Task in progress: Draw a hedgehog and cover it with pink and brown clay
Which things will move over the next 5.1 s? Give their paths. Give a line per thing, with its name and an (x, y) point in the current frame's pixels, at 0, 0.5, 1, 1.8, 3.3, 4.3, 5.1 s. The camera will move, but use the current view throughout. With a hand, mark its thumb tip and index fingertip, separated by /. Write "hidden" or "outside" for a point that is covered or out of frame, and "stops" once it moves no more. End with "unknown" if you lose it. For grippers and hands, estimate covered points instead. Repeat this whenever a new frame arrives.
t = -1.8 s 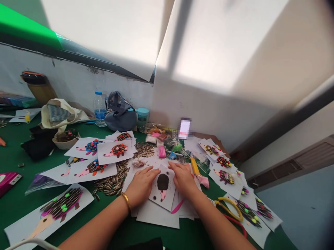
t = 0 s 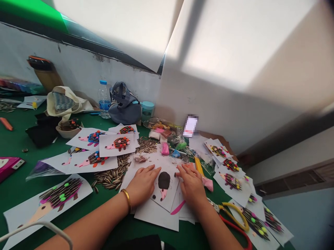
small brown clay piece: hidden hidden hidden (181, 179) (171, 181) (172, 179) (171, 177)
right hand: (185, 181)/(177, 166) (186, 182)/(177, 167) (180, 178)/(175, 167) (182, 181)/(179, 171) (179, 183)/(173, 174) (180, 183)/(174, 172) (180, 186)/(172, 172)

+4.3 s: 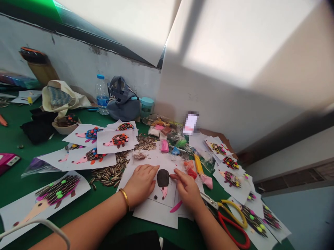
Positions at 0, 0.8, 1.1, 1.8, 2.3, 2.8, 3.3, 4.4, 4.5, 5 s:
right hand: (179, 181)/(173, 170) (179, 184)/(171, 170) (182, 182)/(175, 169) (179, 186)/(171, 174) (157, 199)/(156, 192) (177, 170)/(175, 171) (180, 177)/(172, 170) (177, 179)/(172, 170) stops

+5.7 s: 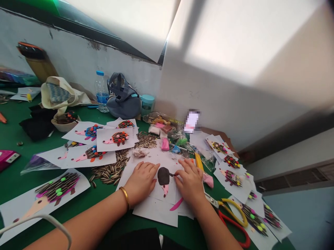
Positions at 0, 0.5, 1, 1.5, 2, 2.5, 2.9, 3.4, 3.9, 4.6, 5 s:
pink plastic clay knife: (177, 204) (177, 204) (177, 204) (177, 204) (177, 204) (177, 204) (177, 204) (177, 204) (177, 204) (180, 204) (182, 191)
small brown clay piece: (174, 176) (171, 180) stops
right hand: (177, 175)/(175, 176) (172, 180)/(171, 181) (174, 185)/(169, 179) (179, 186)/(172, 180) (178, 188)/(171, 180) (177, 188)/(169, 180) (178, 188)/(170, 183) (177, 188)/(171, 183) (176, 183)/(173, 180) (179, 202)/(179, 199) (182, 191)/(183, 193)

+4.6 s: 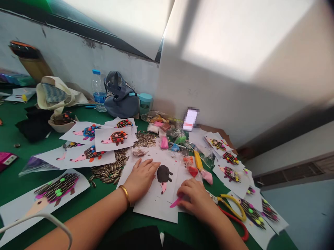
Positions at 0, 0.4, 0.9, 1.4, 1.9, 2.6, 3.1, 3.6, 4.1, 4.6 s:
pink plastic clay knife: (178, 201) (178, 188) (175, 180) (174, 181) (174, 177) (174, 175) stops
right hand: (179, 199)/(179, 196) (182, 188)/(182, 190) (180, 183)/(174, 181) (179, 183)/(172, 181) (179, 180)/(174, 179) (179, 179)/(174, 177) (182, 175)/(176, 173) (182, 177)/(176, 174) stops

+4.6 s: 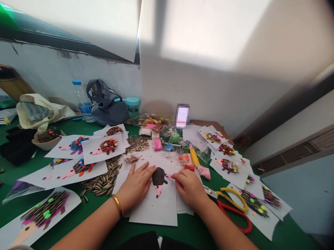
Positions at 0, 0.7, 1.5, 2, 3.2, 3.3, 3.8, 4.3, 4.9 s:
pink plastic clay knife: (170, 176) (172, 186) (167, 186) (166, 185) hidden hidden (176, 176) (180, 172) (179, 169)
left hand: (150, 179)/(158, 169) (150, 179)/(158, 169) (150, 179)/(158, 170) (150, 179)/(157, 170) (150, 180)/(157, 170) (149, 180)/(157, 170) (147, 179)/(157, 170) (144, 177)/(157, 169) (151, 180)/(155, 167)
right hand: (178, 180)/(172, 178) (178, 187)/(172, 185) (174, 186)/(169, 185) (174, 186)/(169, 184) (171, 182)/(166, 174) (171, 183)/(165, 176) (178, 176)/(175, 171) (184, 173)/(183, 175) (183, 171)/(182, 173)

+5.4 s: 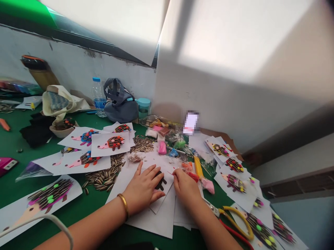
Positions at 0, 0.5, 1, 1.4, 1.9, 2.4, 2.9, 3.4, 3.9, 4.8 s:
white card with a brown and pink clay hedgehog: (158, 184) (156, 185) (156, 185) (156, 185) (156, 185) (157, 190) (157, 190) (155, 188) (158, 191) (158, 191)
pink plastic clay knife: (174, 170) (172, 176) (171, 185) (169, 183) (167, 184) (171, 182) (169, 208) (169, 201) (172, 201) (171, 203)
left hand: (165, 194)/(166, 176) (158, 191)/(161, 170) (150, 180)/(158, 167) (149, 180)/(159, 168) (150, 180)/(159, 168) (158, 189)/(164, 182) (160, 236)/(168, 220) (159, 236)/(166, 217) (157, 233)/(167, 217) (158, 238)/(168, 224)
right hand: (176, 176)/(173, 177) (178, 181)/(172, 175) (173, 187)/(170, 184) (175, 188)/(169, 183) (173, 189)/(167, 184) (176, 185)/(170, 181) (177, 212)/(170, 206) (174, 207)/(167, 199) (176, 205)/(171, 203) (177, 207)/(172, 204)

